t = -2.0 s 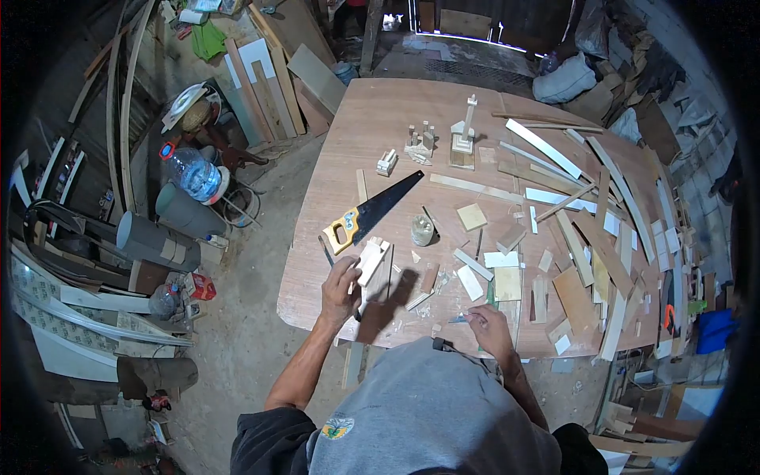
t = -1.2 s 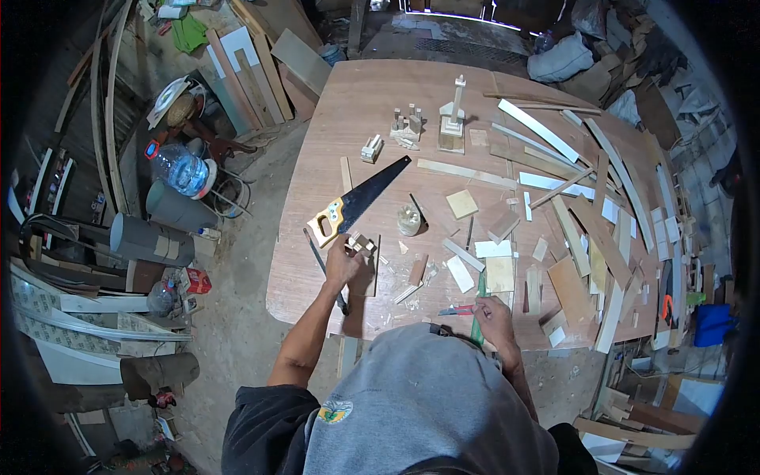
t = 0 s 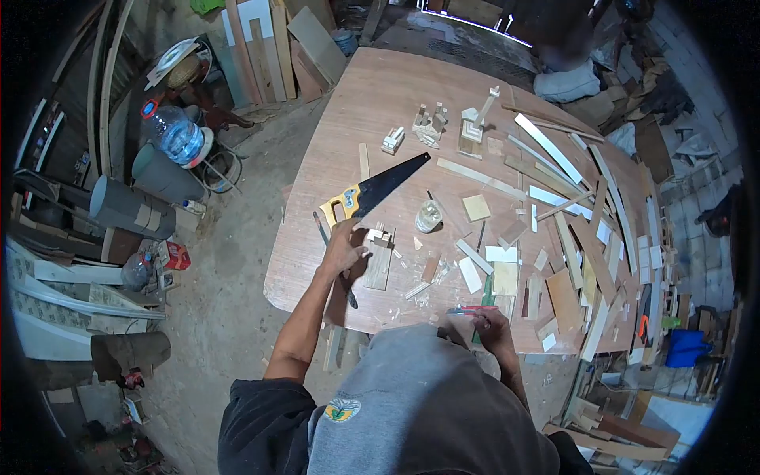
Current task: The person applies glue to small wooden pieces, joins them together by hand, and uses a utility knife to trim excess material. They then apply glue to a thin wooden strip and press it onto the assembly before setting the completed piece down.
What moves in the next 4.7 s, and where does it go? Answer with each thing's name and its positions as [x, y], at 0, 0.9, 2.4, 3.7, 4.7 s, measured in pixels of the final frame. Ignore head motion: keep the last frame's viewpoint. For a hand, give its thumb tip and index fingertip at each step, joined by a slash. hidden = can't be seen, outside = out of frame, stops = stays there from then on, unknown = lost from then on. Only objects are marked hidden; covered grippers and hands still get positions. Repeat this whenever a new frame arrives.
left hand: [363, 248]/[355, 219] [380, 243]/[384, 224] [384, 271]/[360, 258] [371, 283]/[358, 279] [415, 294]/[411, 287]
right hand: [476, 319]/[477, 313] [462, 341]/[467, 334] [511, 330]/[510, 329] [491, 327]/[494, 325] [439, 311]/[441, 305]

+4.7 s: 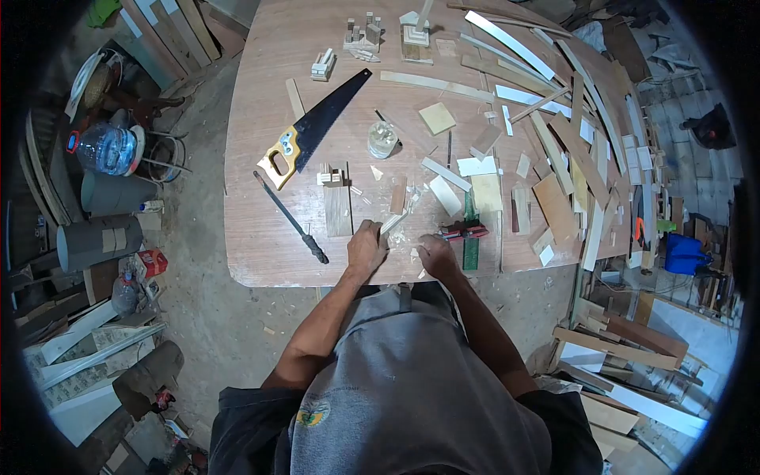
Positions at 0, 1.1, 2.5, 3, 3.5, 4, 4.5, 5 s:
small pale wooden stick: [391, 223] [322, 216] [332, 199] stops
left hand: [386, 233]/[381, 225] [325, 223]/[321, 216] [333, 208]/[324, 199] [333, 207]/[327, 196] [335, 207]/[327, 197] [341, 203]/[326, 192] [335, 212]/[320, 203] [267, 185]/[267, 181]
right hand: [418, 246]/[419, 237] [366, 231]/[364, 216] [417, 232]/[416, 226] [421, 232]/[423, 226] [420, 233]/[422, 227] [420, 234]/[422, 229] [419, 236]/[421, 230] [425, 245]/[423, 241]

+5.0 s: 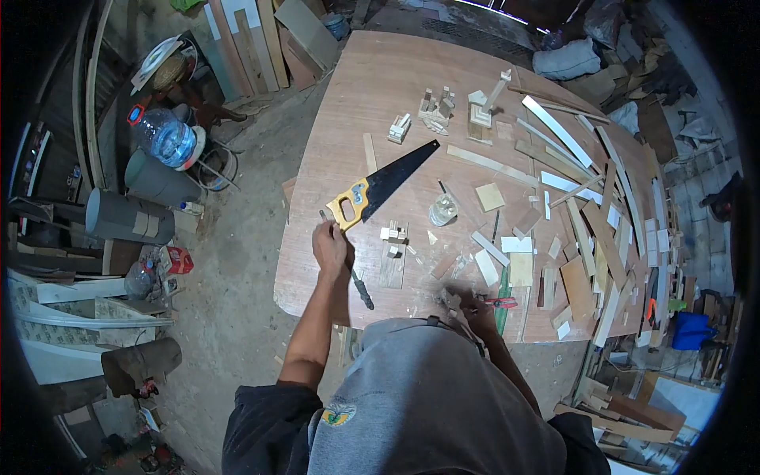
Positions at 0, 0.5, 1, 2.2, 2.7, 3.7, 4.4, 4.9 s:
red utility knife: [499, 302] [499, 302] [499, 302] [499, 302] [499, 302] [482, 303] [479, 301] [498, 305]
flat light wooden strip: [369, 152] [370, 145] [340, 155] [332, 175] [330, 188] stops
left hand: [336, 226]/[335, 223] [375, 167]/[382, 158] [363, 162]/[356, 158] [334, 193]/[331, 177] [325, 249]/[323, 251] [429, 334]/[424, 336] [400, 296]/[394, 298] [373, 300]/[369, 292]
right hand: [463, 307]/[462, 304] [477, 335]/[480, 336] [486, 337]/[487, 345] [482, 344]/[482, 345] [482, 333]/[487, 339] [497, 307]/[496, 302] [495, 310]/[497, 304] [505, 266]/[503, 255]

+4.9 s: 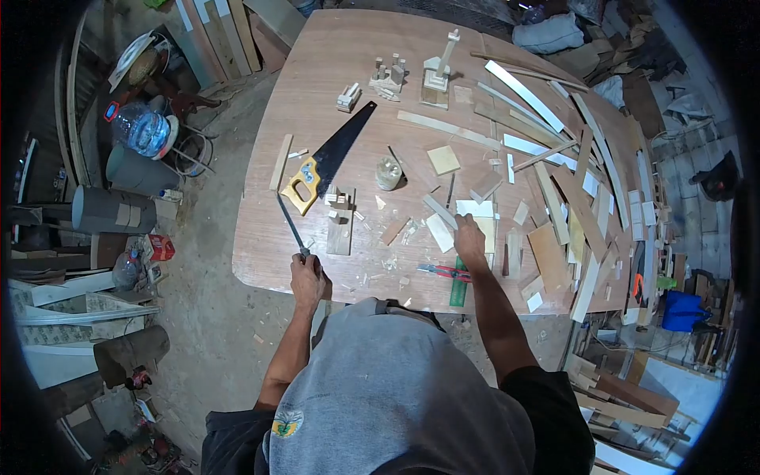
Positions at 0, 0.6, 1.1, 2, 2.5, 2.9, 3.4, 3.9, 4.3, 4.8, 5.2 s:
short brown wooden block: [394, 229] [395, 231] [368, 242] [385, 264] [404, 257] [404, 254] [351, 248] [326, 234] [329, 232] [334, 235] [337, 236]
left hand: [318, 266]/[315, 259] [317, 260]/[315, 253] [360, 260]/[359, 242] [390, 273]/[390, 263] [406, 277]/[404, 268] [410, 272]/[405, 254] [353, 258]/[356, 244] [331, 240]/[326, 227] [334, 240]/[331, 226] [337, 243]/[334, 229] [336, 244]/[335, 232]
right hand: [460, 230]/[457, 219] [385, 238]/[390, 227] [371, 263]/[373, 240] [387, 255]/[395, 251] [408, 262]/[415, 256] [403, 250]/[413, 249] [437, 254]/[435, 256] [448, 272]/[444, 273] [447, 273]/[445, 275] [443, 274]/[442, 275] [411, 265]/[411, 264]

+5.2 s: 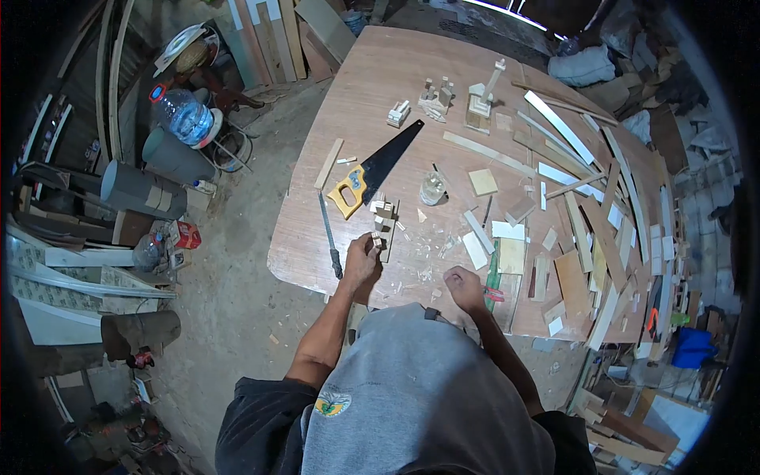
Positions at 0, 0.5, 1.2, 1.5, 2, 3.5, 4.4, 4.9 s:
short brown wooden block: [378, 242] [380, 245] [380, 243] [381, 245] [379, 250] [379, 226] [384, 229] [386, 229]
left hand: [377, 249]/[378, 238] [373, 250]/[376, 236] [372, 251]/[377, 236] [372, 254]/[377, 239] [372, 258]/[376, 243] [379, 234]/[374, 219] [376, 234]/[377, 226] [366, 232]/[368, 213]
right hand: [448, 276]/[448, 275] [388, 248]/[390, 231] [375, 250]/[378, 236] [381, 253]/[379, 240] [386, 245]/[384, 235] [427, 261]/[436, 251] [414, 238]/[418, 219] [392, 223]/[398, 197]

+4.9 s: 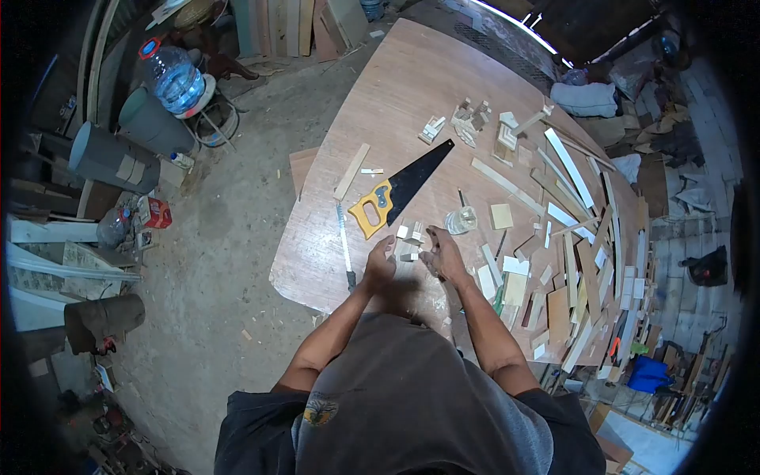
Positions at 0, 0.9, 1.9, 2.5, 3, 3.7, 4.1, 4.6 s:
left hand: [389, 257]/[393, 237] [405, 252]/[413, 235] [403, 258]/[415, 237] stops
right hand: [422, 254]/[432, 227] [416, 246]/[422, 227] [422, 250]/[428, 234] [422, 258]/[425, 248] [420, 259]/[423, 245] stops

